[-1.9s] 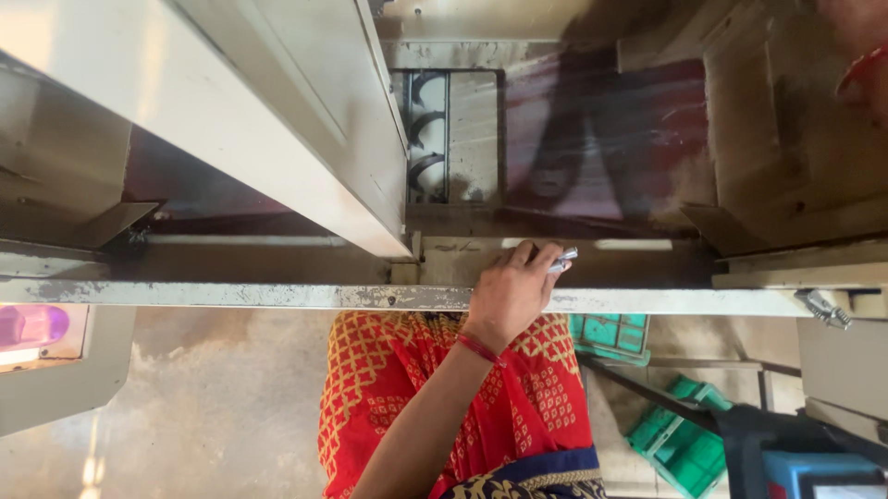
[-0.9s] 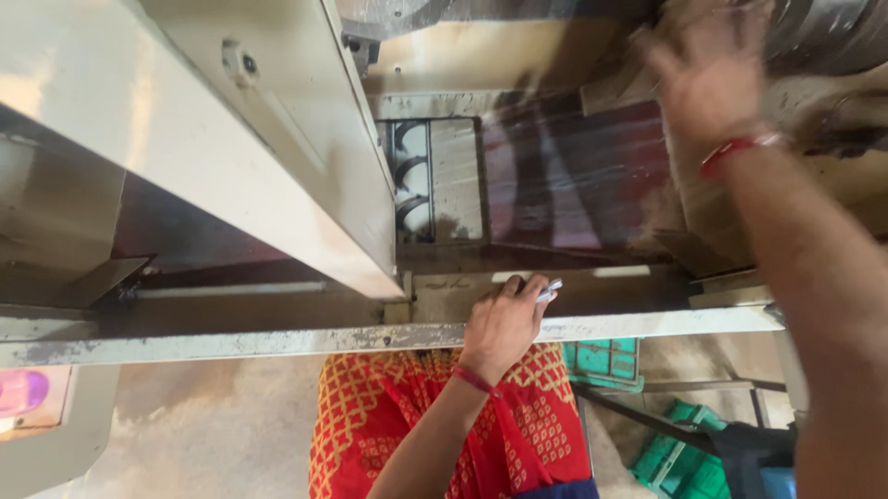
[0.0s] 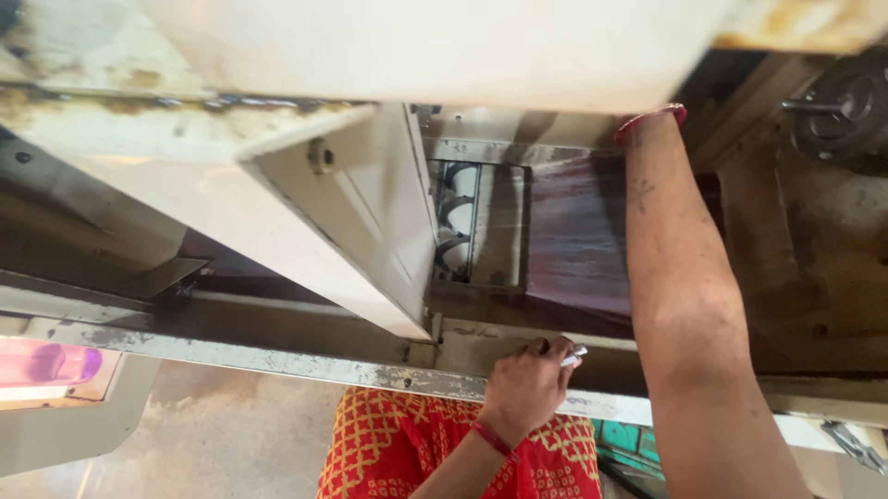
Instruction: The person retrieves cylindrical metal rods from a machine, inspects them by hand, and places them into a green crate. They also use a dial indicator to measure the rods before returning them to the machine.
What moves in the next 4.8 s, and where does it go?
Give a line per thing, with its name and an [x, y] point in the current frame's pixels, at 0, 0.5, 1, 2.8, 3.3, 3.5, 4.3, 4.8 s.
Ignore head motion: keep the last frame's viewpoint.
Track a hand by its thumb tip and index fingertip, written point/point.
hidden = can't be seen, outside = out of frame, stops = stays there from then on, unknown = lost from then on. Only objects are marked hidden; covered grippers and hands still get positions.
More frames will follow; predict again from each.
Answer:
shiny cylindrical metal rod: [570, 360] [571, 359] [571, 358] [118, 410] outside outside outside [111, 353]
shiny cylindrical metal rod: [576, 352] [578, 350] [578, 351] hidden hidden hidden hidden [148, 324]
cream sliding machine door with windows and handle: hidden hidden hidden outside outside outside [2, 313] outside
cream sliding machine door with windows and handle: [832, 402] [832, 402] [832, 402] [832, 402] [832, 402] [832, 402] [634, 383] [641, 344]
left hand: [568, 362]/[565, 351] [569, 362]/[563, 352] [568, 361]/[560, 355] [129, 409]/[103, 402] outside outside outside [142, 349]/[166, 322]
right hand: [667, 28]/[636, 35] [655, 26]/[633, 33] [625, 102]/[625, 113] [638, 326]/[642, 345] unknown

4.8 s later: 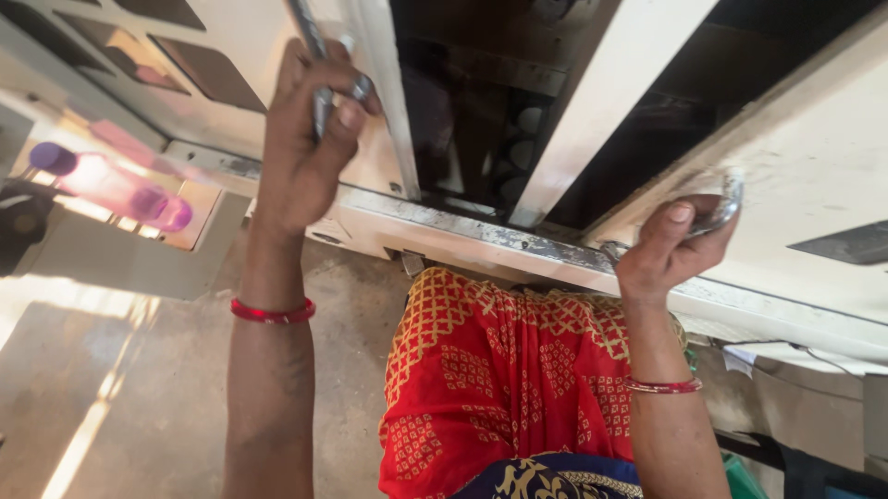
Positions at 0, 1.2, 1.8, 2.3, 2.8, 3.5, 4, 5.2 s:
shiny cylindrical metal rod: [322, 111] [614, 211] [463, 271] [513, 319] [513, 319] [527, 338] [533, 345] [543, 358]
shiny cylindrical metal rod: [359, 89] [658, 223] [466, 248] [523, 318] [547, 338] [557, 376] stops
cream sliding machine door with windows and handle: [208, 76] [382, 58] [366, 132] stops
cream sliding machine door with windows and handle: [784, 194] [820, 164] [696, 222] stops
left hand: [359, 106]/[364, 100] [649, 239]/[668, 212] [458, 225]/[474, 232] [514, 320]/[524, 306] [499, 310]/[515, 318] [516, 319]/[554, 334] [520, 333]/[563, 347] [529, 349]/[577, 339]
right hand: [685, 213]/[693, 189] [612, 211]/[598, 186] [556, 236]/[580, 212] [514, 340]/[498, 339] [553, 357]/[551, 342] [568, 402]/[571, 377] [571, 413]/[564, 382] [575, 408]/[559, 391]

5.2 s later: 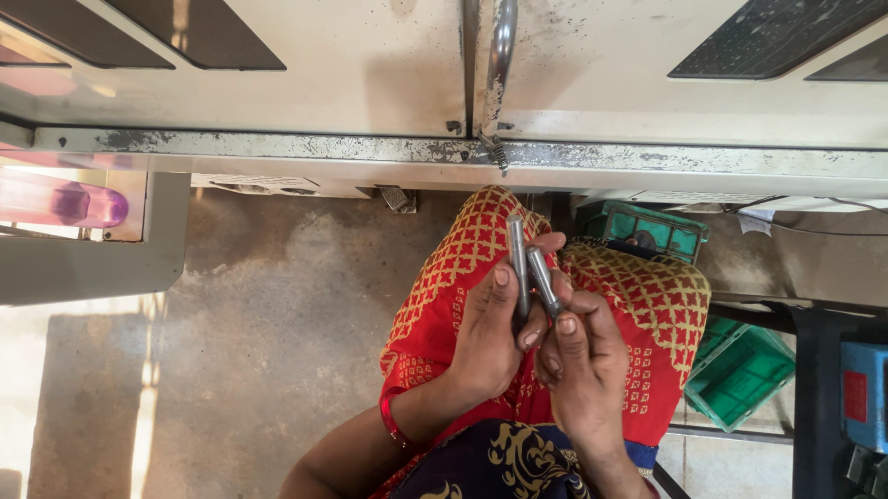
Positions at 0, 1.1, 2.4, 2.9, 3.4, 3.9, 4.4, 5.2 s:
shiny cylindrical metal rod: [519, 272] [509, 276] [471, 266] [466, 265] [462, 267] [465, 266] [474, 269] [520, 268]
shiny cylindrical metal rod: [547, 291] [559, 297] [510, 297] [506, 296] [507, 287] [513, 290] [513, 285] [547, 285]
left hand: [499, 266]/[556, 243] [481, 254]/[558, 267] [448, 269]/[515, 289] [443, 271]/[511, 288] [432, 264]/[511, 273] [439, 254]/[517, 265] [449, 252]/[522, 257] [504, 252]/[564, 260]
right hand: [572, 318]/[553, 303] [574, 331]/[565, 313] [535, 329]/[532, 312] [531, 327]/[527, 316] [535, 313]/[526, 308] [537, 313]/[523, 298] [537, 308]/[517, 292] [563, 310]/[552, 300]

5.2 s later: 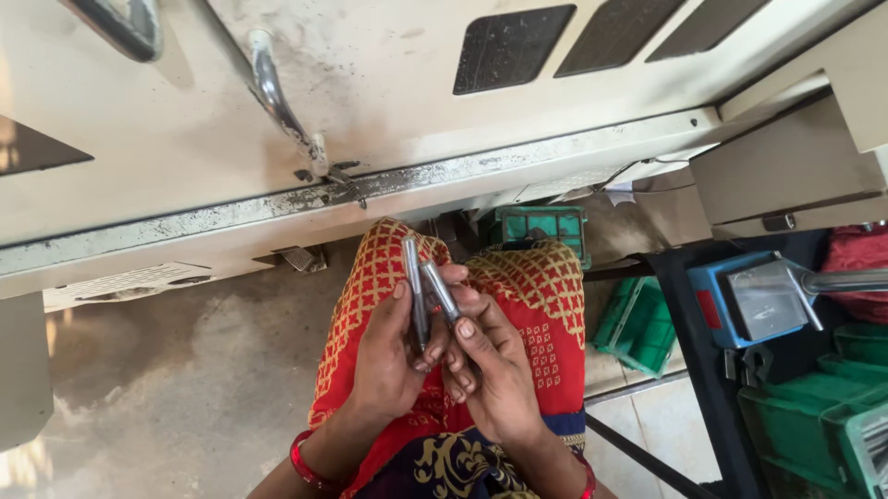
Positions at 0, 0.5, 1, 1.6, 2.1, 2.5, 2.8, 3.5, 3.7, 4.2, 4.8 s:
shiny cylindrical metal rod: [416, 292] [418, 295] [426, 291] [456, 290] [467, 310] [495, 311] [494, 306] [505, 303] [497, 304] [491, 303] [488, 321]
shiny cylindrical metal rod: [447, 301] [451, 303] [565, 283] [482, 279] [480, 290] [513, 303] [557, 293] [543, 337] [527, 332] [513, 330] [514, 311]
left hand: [397, 282]/[455, 274] [402, 279]/[461, 273] [411, 278]/[461, 265] [439, 269]/[468, 264] [463, 277]/[491, 266] [486, 279]/[515, 262] [493, 282]/[517, 263] [501, 282]/[530, 268] [492, 286]/[520, 269] [482, 292]/[512, 272] [476, 305]/[508, 276]
right hand: [466, 320]/[455, 313] [470, 326]/[463, 320] [568, 334]/[561, 311] [488, 299]/[491, 278] [486, 317]/[496, 301] [519, 313]/[514, 311] [565, 315]/[558, 304] [550, 357]/[550, 329] [537, 357]/[531, 329] [533, 348]/[516, 334] [538, 328]/[516, 331]

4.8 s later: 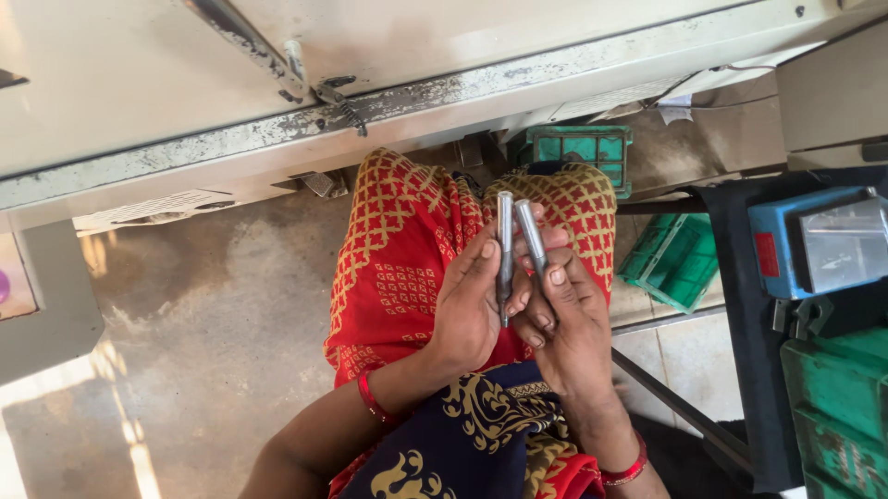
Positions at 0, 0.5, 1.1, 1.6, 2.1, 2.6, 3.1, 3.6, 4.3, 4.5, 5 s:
shiny cylindrical metal rod: [504, 258] [488, 260] [436, 249] [455, 253] [458, 229] stops
shiny cylindrical metal rod: [534, 247] [585, 228] [887, 285] [881, 270] [882, 274] [887, 278] outside outside outside stops
left hand: [488, 240]/[528, 207] [464, 231]/[513, 216] [436, 241]/[447, 214] [452, 240]/[473, 227] [457, 214]/[473, 209] [465, 215]/[479, 210] stops
right hand: [561, 265]/[536, 269] [596, 259]/[581, 252] [856, 263]/[846, 259] [840, 258]/[852, 259] [830, 263]/[845, 263] [843, 267]/[855, 269] [851, 262]/[860, 264] stops

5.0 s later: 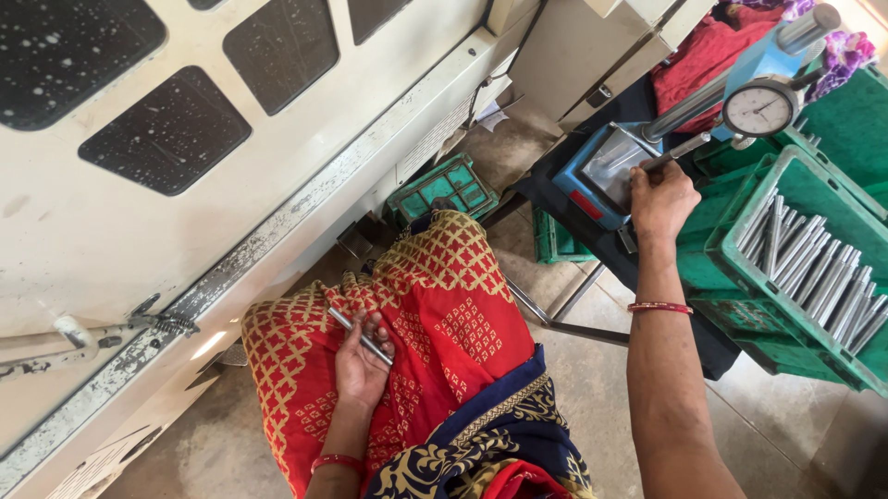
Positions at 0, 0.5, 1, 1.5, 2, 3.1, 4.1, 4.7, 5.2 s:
shiny cylindrical metal rod: [361, 337] [361, 336] [365, 331] [374, 345] [570, 233] [649, 178] [661, 166] [669, 153] [668, 151]
shiny cylindrical metal rod: [672, 154] [667, 161] [680, 206] [361, 318] [373, 337] stops
left hand: [355, 323]/[365, 310] [355, 323]/[366, 310] [359, 320]/[371, 307] [351, 324]/[377, 301] stops
right hand: [636, 170]/[646, 168] [642, 167]/[648, 165] [661, 199]/[645, 198] [386, 343]/[389, 326] [543, 254]/[537, 250] [621, 187]/[631, 181] [629, 177]/[638, 172] [637, 164]/[644, 162] [637, 163]/[644, 161]

